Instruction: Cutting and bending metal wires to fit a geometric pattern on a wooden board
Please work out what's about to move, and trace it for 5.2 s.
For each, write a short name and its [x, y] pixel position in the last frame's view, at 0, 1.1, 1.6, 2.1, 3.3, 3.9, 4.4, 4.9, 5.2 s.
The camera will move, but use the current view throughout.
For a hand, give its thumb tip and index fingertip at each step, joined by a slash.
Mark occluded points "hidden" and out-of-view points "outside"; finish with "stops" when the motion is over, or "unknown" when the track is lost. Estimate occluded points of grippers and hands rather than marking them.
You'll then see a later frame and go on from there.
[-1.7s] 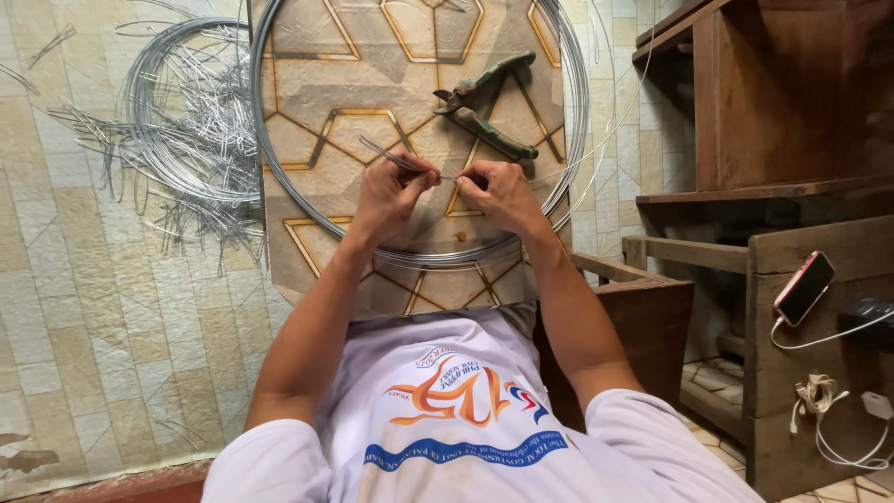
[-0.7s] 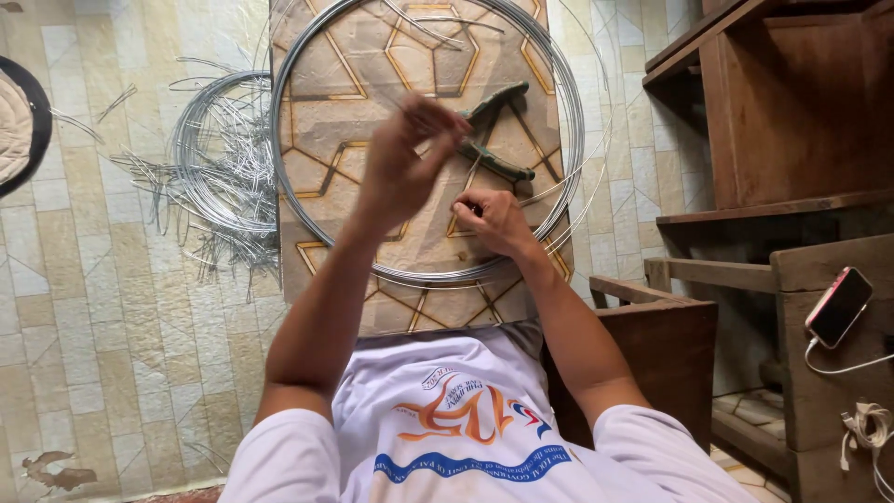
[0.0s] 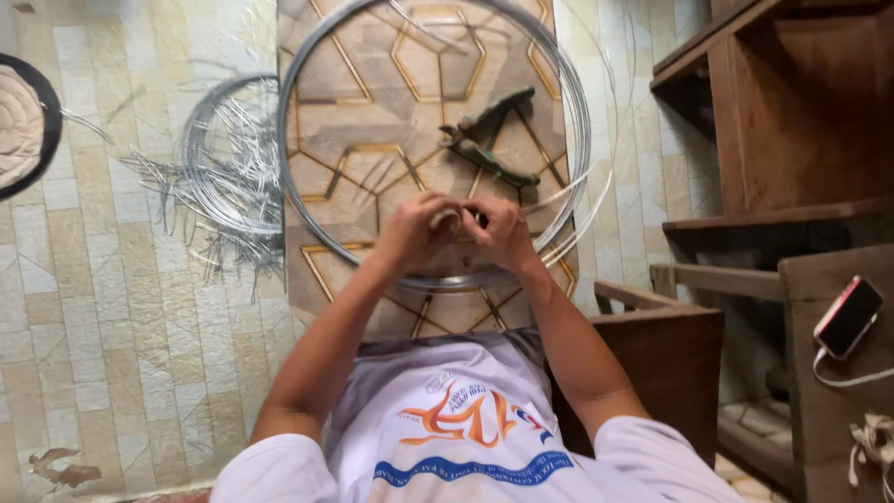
long loose strand of coiled wire: [556, 196] [529, 232] [533, 203] [531, 205] [531, 203] [548, 194] stops
left hand: [456, 221]/[461, 210] [452, 213]/[453, 211] [462, 228]/[463, 224] [461, 226]/[459, 225] [457, 229]/[453, 225] [517, 211]/[515, 197] [514, 225]/[511, 220] stops
right hand: [459, 211]/[459, 210] [459, 230]/[472, 221] [463, 213]/[490, 211] [465, 213]/[487, 218] [470, 209]/[481, 217] [465, 243]/[479, 217] [464, 250]/[476, 229] stops

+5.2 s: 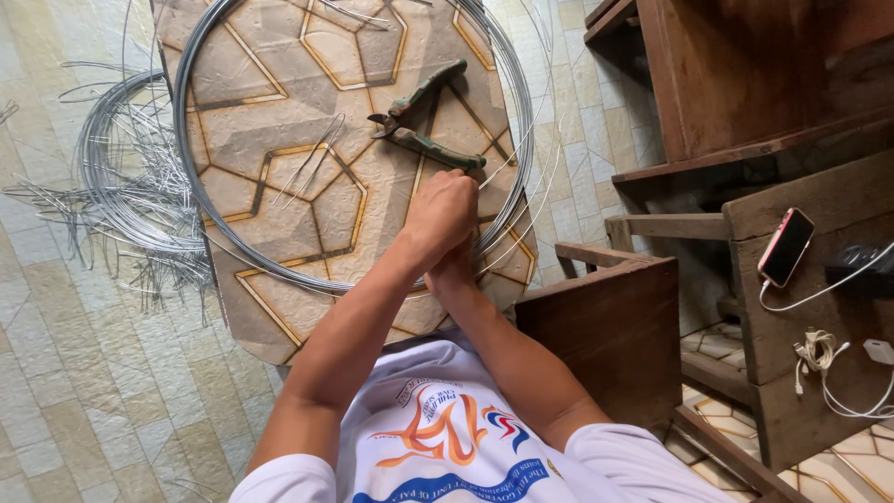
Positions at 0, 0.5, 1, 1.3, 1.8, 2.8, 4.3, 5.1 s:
long loose strand of coiled wire: [499, 169] [497, 174] [502, 172] [501, 173] [506, 166] [504, 206] [499, 203] [491, 205]
left hand: [467, 210]/[466, 208] [467, 203]/[465, 208] [471, 206]/[470, 204] [465, 204]/[461, 202] [425, 216]/[428, 229] [397, 243]/[394, 251] [395, 243]/[391, 241] [391, 243]/[382, 250]
right hand: [422, 241]/[428, 222] [421, 245]/[424, 229] [420, 243]/[420, 230] [420, 240]/[419, 227] [450, 222]/[448, 190] [434, 239]/[427, 244] [424, 241]/[419, 233] [414, 234]/[406, 236]

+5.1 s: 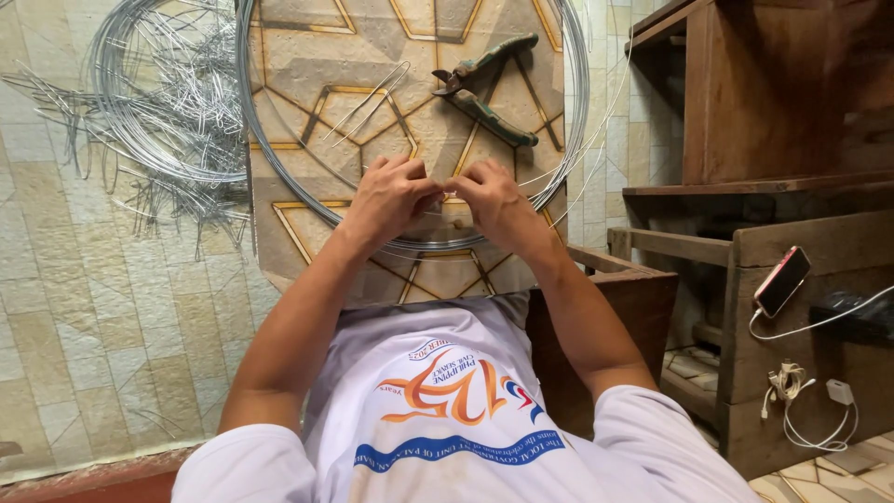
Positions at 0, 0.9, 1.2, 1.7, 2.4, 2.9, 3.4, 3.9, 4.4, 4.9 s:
green-handled wire cutters: [478, 89] [478, 89] [478, 89] [478, 89] [479, 87] [526, 182] [503, 236] stops
long loose strand of coiled wire: [542, 177] [547, 177] [546, 181] [543, 185] [516, 175] [490, 178] [521, 170] stops
left hand: [434, 197]/[424, 202] [440, 195]/[434, 195] [425, 185]/[422, 186] [435, 196]/[429, 192] [439, 184]/[437, 180] [433, 197]/[434, 182] [441, 176]/[438, 178] stops
right hand: [458, 193]/[449, 193] [453, 198]/[450, 189] [462, 194]/[458, 194] [455, 195]/[452, 196] [486, 125]/[490, 89] [529, 182]/[509, 164] [510, 229]/[493, 228] [510, 226]/[505, 240] [503, 225]/[495, 236] [494, 225]/[495, 242]

